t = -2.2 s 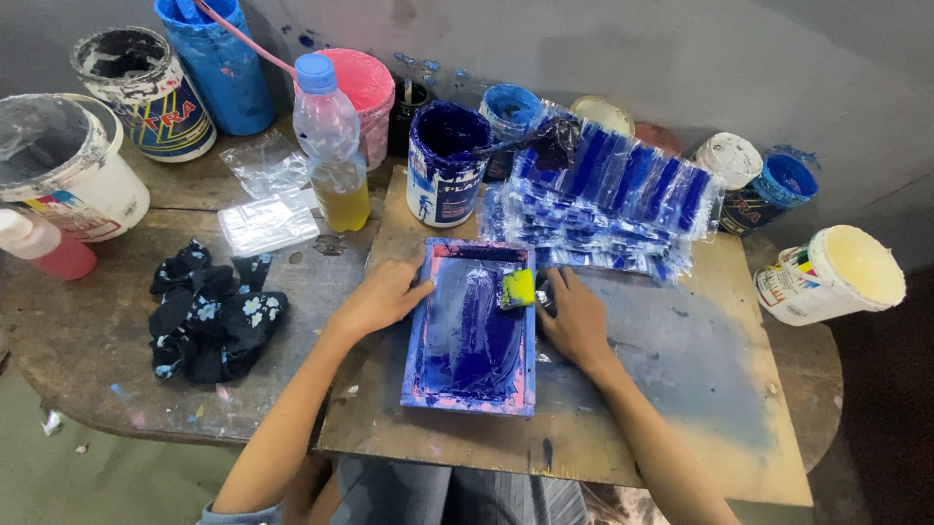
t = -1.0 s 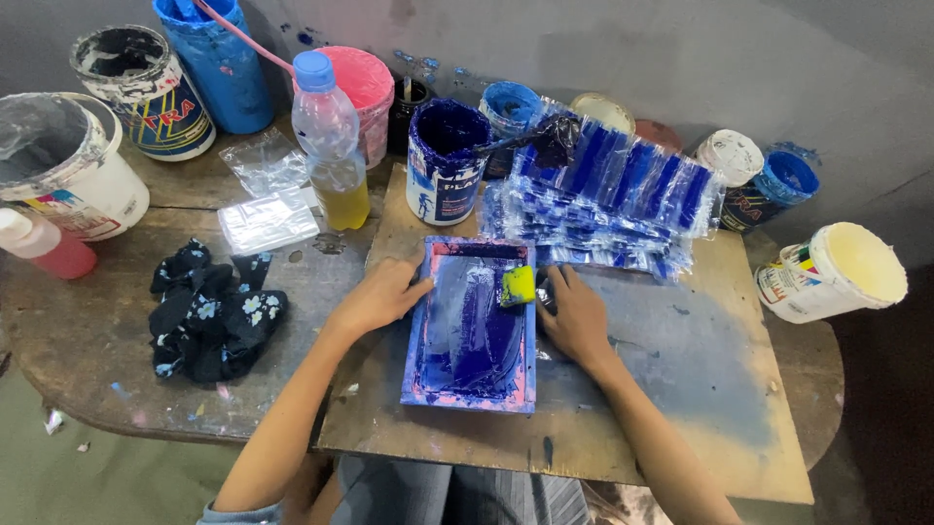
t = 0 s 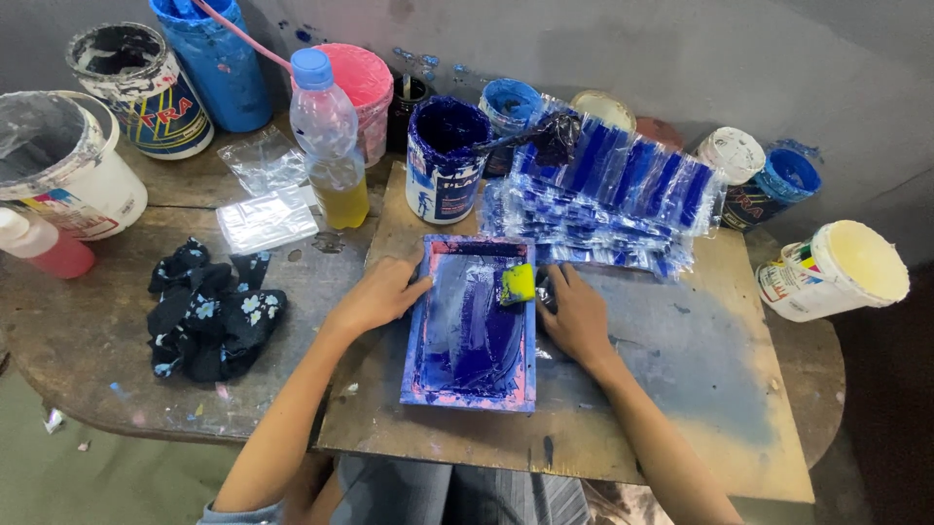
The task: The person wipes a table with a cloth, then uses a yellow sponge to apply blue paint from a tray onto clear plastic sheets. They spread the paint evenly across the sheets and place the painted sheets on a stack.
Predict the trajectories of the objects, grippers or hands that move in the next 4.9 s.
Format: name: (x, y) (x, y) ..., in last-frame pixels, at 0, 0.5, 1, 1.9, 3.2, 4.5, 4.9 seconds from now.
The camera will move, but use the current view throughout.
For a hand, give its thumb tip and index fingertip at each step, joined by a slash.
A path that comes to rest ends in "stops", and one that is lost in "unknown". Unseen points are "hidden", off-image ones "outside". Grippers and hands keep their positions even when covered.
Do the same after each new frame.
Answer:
blue screen-printing frame (paint tray): (471, 324) (469, 323) (470, 320) (395, 298) (482, 321) (372, 288) (377, 289)
yellow sponge: (517, 283) (517, 283) (518, 278) (453, 250) (522, 288) (425, 238) (431, 239)
clear plastic sheet with blue stripes: hidden hidden hidden (510, 318) (553, 306) (500, 341) (489, 339)
left hand: (433, 274)/(422, 253) (433, 274)/(423, 251) (434, 268)/(423, 253) (352, 254)/(358, 224) (441, 276)/(423, 290) (312, 245)/(311, 206) (320, 250)/(318, 213)
right hand: (532, 298)/(543, 272) (534, 300)/(545, 270) (532, 299)/(543, 274) (533, 290)/(536, 276) (572, 276)/(550, 252) (501, 333)/(482, 310) (509, 322)/(497, 296)

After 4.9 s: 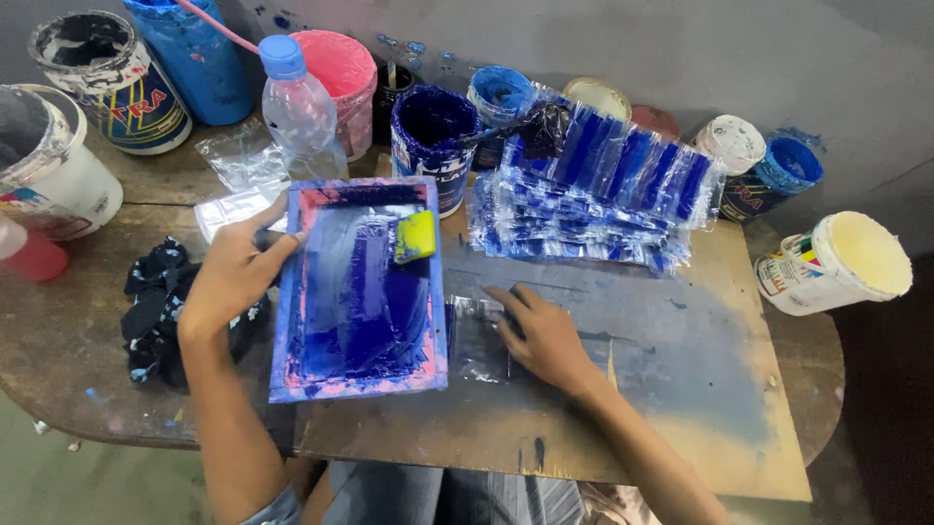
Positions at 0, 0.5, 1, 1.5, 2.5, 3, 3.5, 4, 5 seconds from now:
blue screen-printing frame (paint tray): (360, 289) (463, 333) (468, 337) (468, 344) stops
yellow sponge: (416, 236) (509, 299) (511, 304) (510, 312) (511, 313) (509, 314) (490, 296) (487, 273) (468, 337)
clear plastic sheet with blue stripes: (479, 338) (395, 348) stops
left hand: (298, 248)/(297, 210) (427, 281)/(414, 285) (438, 285)/(417, 273) (436, 295)/(416, 271) (439, 272)/(438, 242) (432, 276)/(441, 252) (432, 273)/(440, 253) stops
right hand: (499, 321)/(487, 293) (550, 277)/(522, 268) (539, 280)/(529, 256) (532, 281)/(527, 262) (512, 325)/(523, 286) (509, 332)/(512, 293) (500, 307)/(490, 267) (494, 281)/(494, 270) (487, 350)/(476, 346)

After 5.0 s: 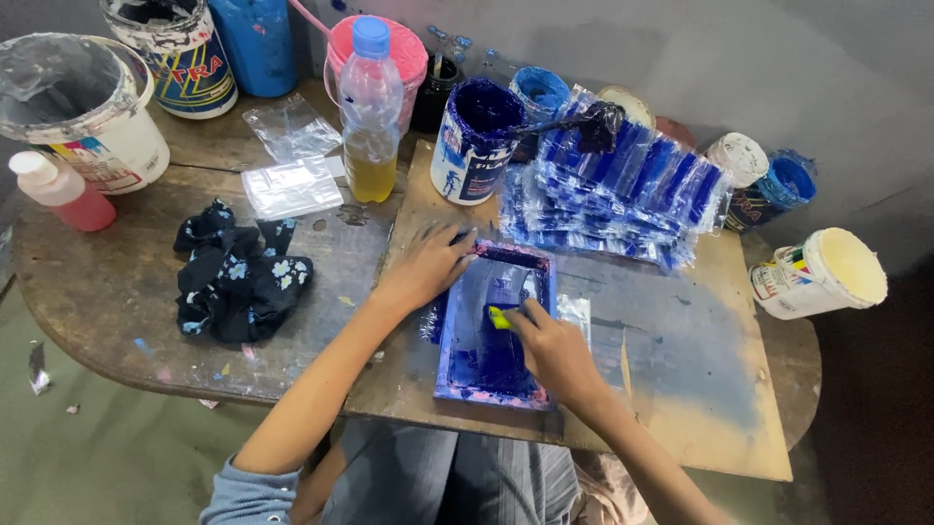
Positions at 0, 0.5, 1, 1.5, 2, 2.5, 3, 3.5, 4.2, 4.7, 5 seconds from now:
yellow sponge: (501, 316) (500, 347) (523, 331) (511, 338) (508, 339) (507, 325) (509, 294) (509, 268) (550, 253) (551, 270) (548, 273)
left hand: (470, 258)/(473, 243) (469, 258)/(473, 232) (469, 259)/(476, 238) (469, 259)/(475, 242) (471, 258)/(477, 240) (470, 258)/(476, 242) (468, 255)/(478, 239) (467, 254)/(477, 238) (475, 244)/(474, 225) (438, 263)/(434, 250) (439, 275)/(434, 253)
right hand: (520, 329)/(509, 324) (529, 364)/(508, 338) (539, 339)/(525, 320) (519, 333)/(505, 313) (512, 345)/(511, 325) (507, 328)/(509, 314) (509, 299)/(511, 282) (507, 270)/(513, 256) (555, 250)/(567, 231) (554, 269)/(563, 252) (552, 267)/(561, 249)

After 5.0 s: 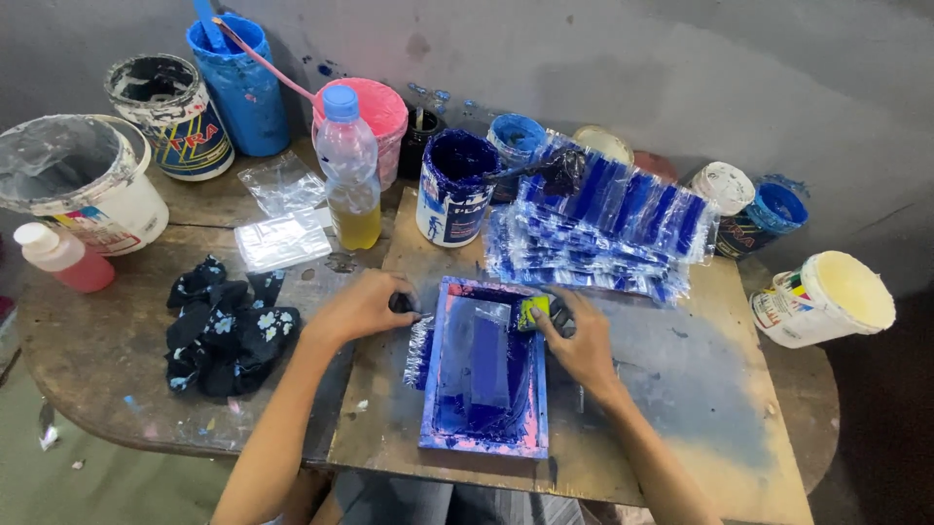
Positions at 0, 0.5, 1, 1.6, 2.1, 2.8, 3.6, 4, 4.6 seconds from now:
blue screen-printing frame (paint tray): (486, 366) (485, 366) (484, 365) (490, 364) (491, 360) (498, 358) (560, 329) (512, 353) (509, 355)
yellow sponge: (533, 312) (534, 313) (534, 314) (535, 312) (537, 311) (540, 311) (607, 280) (557, 301) (554, 303)
clear plastic sheet with blue stripes: (419, 353) (417, 357) (417, 355) (420, 356) (420, 354) (422, 354) (444, 350) (423, 346) (423, 342)
left hand: (420, 320)/(417, 298) (432, 317)/(414, 301) (423, 328)/(422, 277) (425, 329)/(424, 272) (422, 326)/(420, 274) (422, 321)/(424, 294) (406, 311)/(416, 296) stops
right hand: (534, 307)/(544, 288) (524, 342)/(536, 296) (534, 347)/(538, 307) (532, 344)/(539, 309) (533, 340)/(540, 307) (538, 337)/(549, 301) (601, 308)/(604, 270) (550, 332)/(565, 291) (546, 333)/(562, 296)

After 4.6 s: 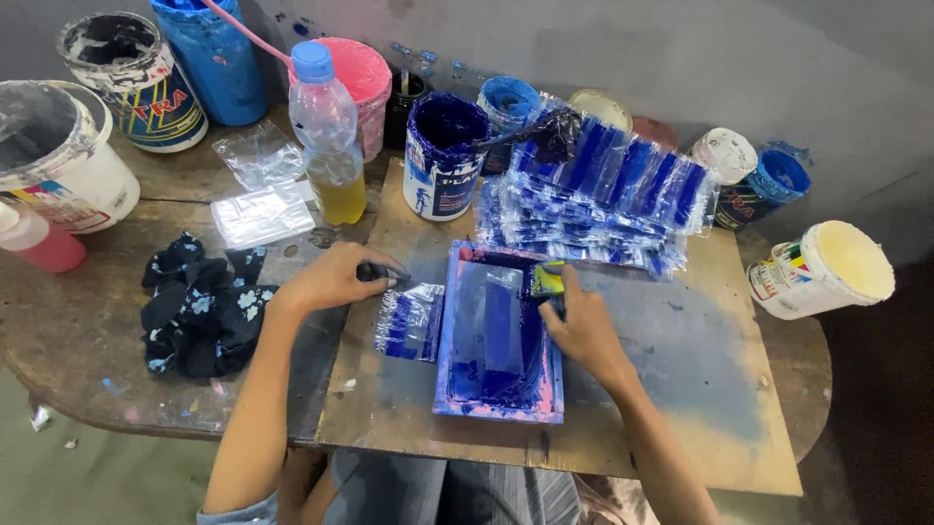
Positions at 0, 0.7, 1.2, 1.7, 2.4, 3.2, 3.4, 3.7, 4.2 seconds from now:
yellow sponge: (547, 279) (539, 281) (537, 282) (537, 283) (537, 281) (509, 360) (506, 382) (507, 384) (503, 377)
left hand: (393, 282)/(405, 269) (392, 282)/(402, 269) (393, 283)/(402, 270) (394, 283)/(403, 271) (451, 313)/(452, 254) (448, 322)/(451, 262) (448, 324)/(449, 262) stops
right hand: (539, 310)/(556, 272) (536, 309)/(538, 276) (532, 310)/(538, 280) (529, 310)/(543, 281) (533, 281)/(546, 266) (522, 359)/(512, 342) (515, 381)/(506, 366) (500, 393)/(505, 371) (502, 383)/(503, 357)

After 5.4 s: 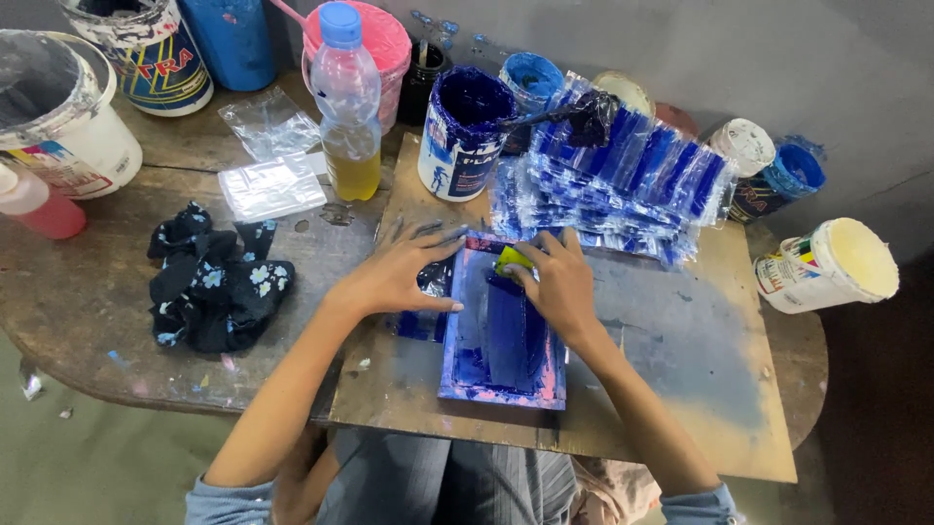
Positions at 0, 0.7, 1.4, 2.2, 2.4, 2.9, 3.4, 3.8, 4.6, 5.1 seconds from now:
yellow sponge: (514, 261) (530, 337) (523, 342) (517, 258) (524, 249) (553, 269) stops
left hand: (465, 312)/(463, 244) (463, 313)/(459, 247) (463, 311)/(460, 245) (465, 311)/(463, 241) (462, 312)/(463, 242) (418, 253)/(412, 241) (414, 265)/(402, 254) (412, 266)/(409, 257) stops
right hand: (513, 266)/(519, 251) (530, 338)/(527, 323) (523, 343)/(521, 327) (519, 260)/(523, 245) (516, 256)/(528, 236) (559, 258)/(568, 241) (574, 290)/(578, 273) (568, 304)/(570, 283) (570, 299)/(568, 296) (574, 284)/(592, 248)

